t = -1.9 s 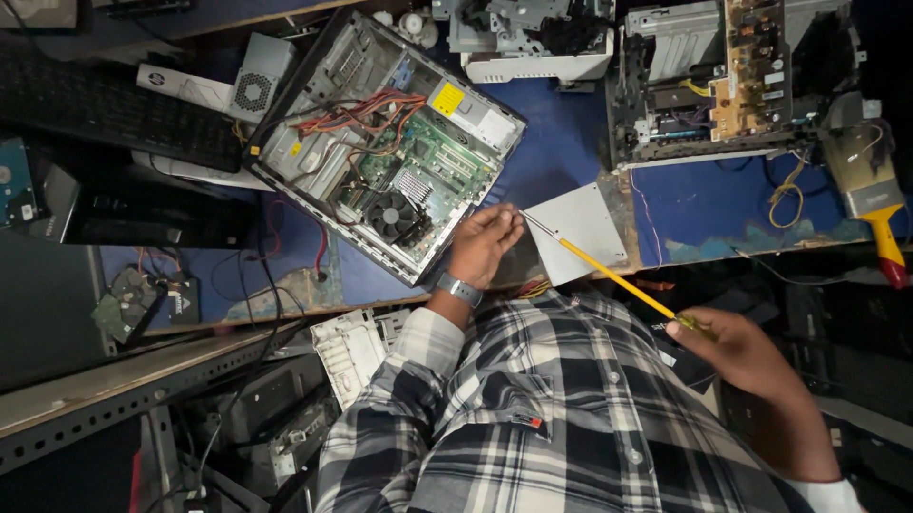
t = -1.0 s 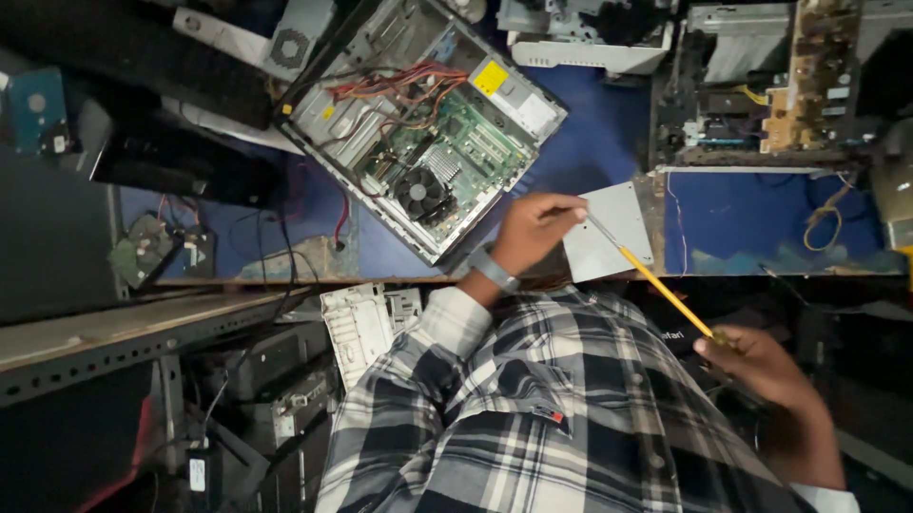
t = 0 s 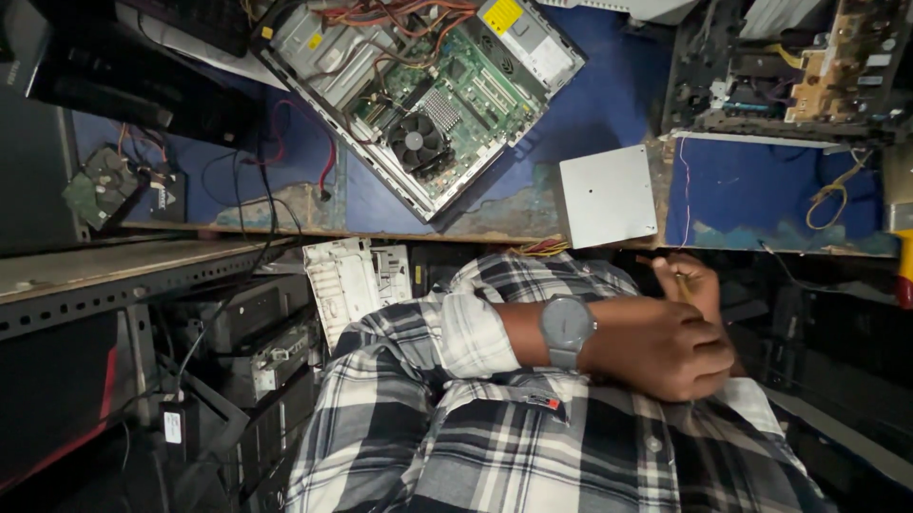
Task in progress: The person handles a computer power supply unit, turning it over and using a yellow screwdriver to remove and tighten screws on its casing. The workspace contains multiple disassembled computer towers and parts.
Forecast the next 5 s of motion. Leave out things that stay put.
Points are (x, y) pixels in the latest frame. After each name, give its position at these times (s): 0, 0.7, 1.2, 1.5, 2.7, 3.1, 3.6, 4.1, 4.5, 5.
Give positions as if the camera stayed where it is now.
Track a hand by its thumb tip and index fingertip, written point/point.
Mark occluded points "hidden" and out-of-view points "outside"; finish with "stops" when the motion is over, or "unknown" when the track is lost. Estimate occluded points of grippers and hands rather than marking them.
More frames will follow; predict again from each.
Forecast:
yellow screwdriver: (682, 285) (673, 259) (683, 238) (700, 233) (754, 205) (755, 200) (748, 184) (728, 131) (726, 128) (719, 132)
left hand: (708, 372)/(705, 361) (662, 205)/(673, 187) (596, 142)/(601, 146) (607, 149)/(614, 147) (589, 209)/(582, 162) (590, 209)/(583, 163) (591, 209)/(584, 165) (593, 206)/(587, 161) (593, 205)/(588, 158) (593, 200)/(586, 154)
right hand: (655, 267)/(658, 263) (650, 285)/(664, 287) (719, 304)/(735, 280) (742, 299)/(757, 278) (829, 256)/(838, 223) (829, 250)/(839, 222) (829, 221)/(853, 214) (776, 168)/(801, 110) (774, 145)/(817, 107) (777, 128)/(773, 117)

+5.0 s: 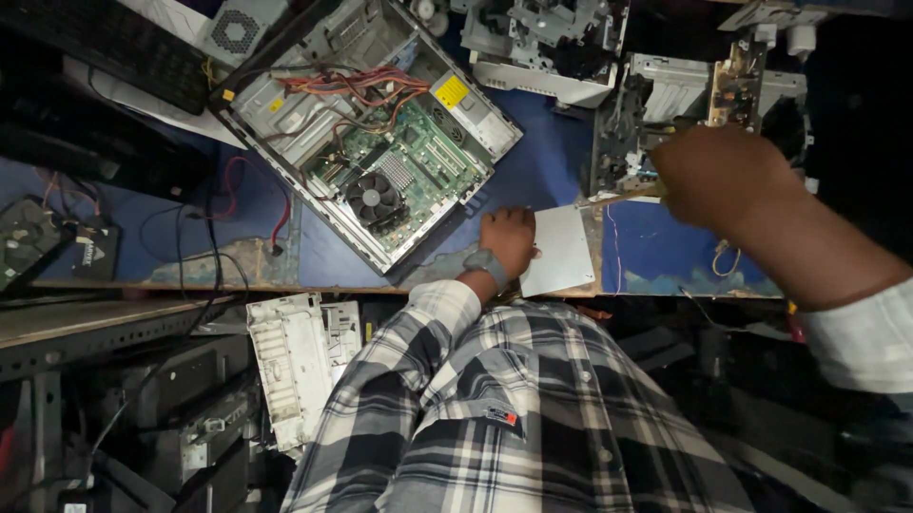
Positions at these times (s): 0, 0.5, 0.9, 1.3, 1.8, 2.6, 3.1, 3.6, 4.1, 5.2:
yellow screwdriver: (638, 192) (635, 188) (640, 190) (636, 190) (635, 192) (641, 190) (628, 194) (629, 190) (629, 187) (667, 188)
right hand: (681, 190)/(677, 182) (686, 171)/(686, 163) (689, 180)/(696, 167) (696, 191)/(702, 198) (693, 189)/(703, 192) (698, 192)/(695, 180) (673, 185)/(676, 187) (681, 182)/(690, 184) (678, 179)/(687, 179) (726, 200)/(754, 206)

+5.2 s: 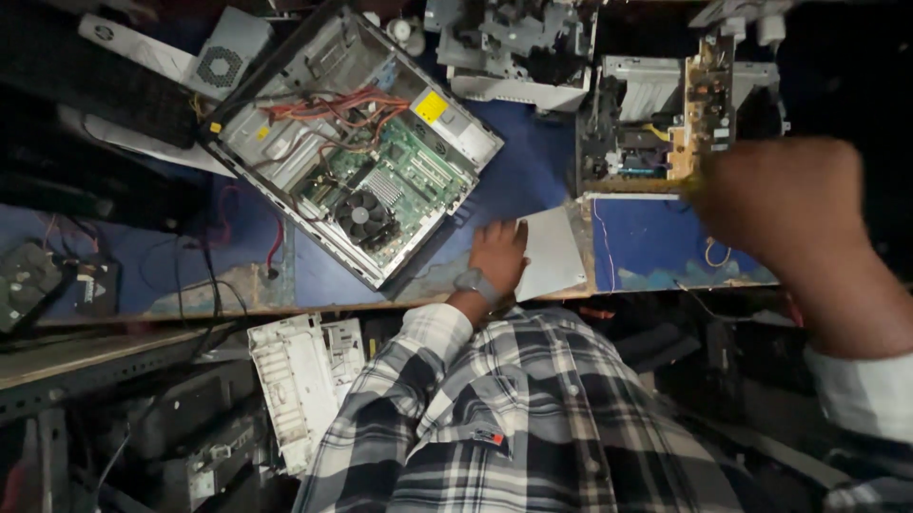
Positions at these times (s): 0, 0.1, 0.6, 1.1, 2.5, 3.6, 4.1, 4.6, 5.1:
yellow screwdriver: (645, 184) (639, 179) (506, 262) (487, 287) (517, 290) (575, 303) (581, 307) (589, 314) (592, 315)
left hand: (529, 262)/(525, 224) (539, 259)/(530, 225) (519, 256)/(529, 262) (515, 282)/(516, 281) (524, 263)/(528, 267) (503, 225)/(510, 217) (505, 227)/(513, 221) (521, 234)/(527, 228) (521, 240)/(529, 234)
right hand: (703, 191)/(731, 195) (695, 212)/(723, 203) (591, 288)/(588, 276) (616, 234)/(621, 232) (567, 331)/(562, 326) (618, 361)/(617, 358) (624, 367)/(620, 356) (642, 364)/(629, 366) (648, 370)/(638, 372)

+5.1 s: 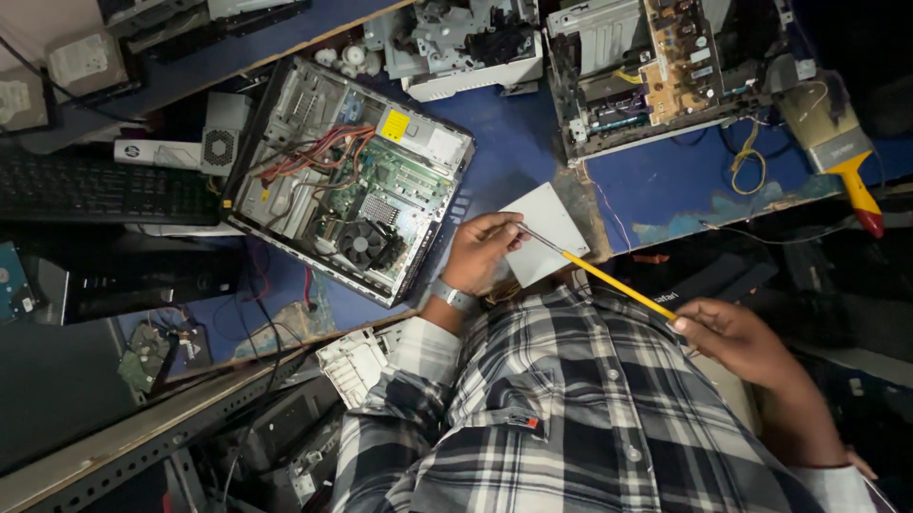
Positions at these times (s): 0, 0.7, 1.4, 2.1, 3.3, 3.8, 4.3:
yellow screwdriver: (611, 279) (626, 280) (668, 282) (691, 281) (681, 274) (640, 259) (618, 243)
left hand: (511, 228)/(520, 219) (526, 231)/(536, 221) (529, 242)/(523, 223) (540, 283)/(520, 222) stops
right hand: (678, 326)/(671, 329) (693, 330)/(687, 331) (750, 342)/(761, 321) (765, 321)/(788, 303) (744, 312)/(761, 290) (698, 272)/(699, 269) (667, 260)/(681, 256)

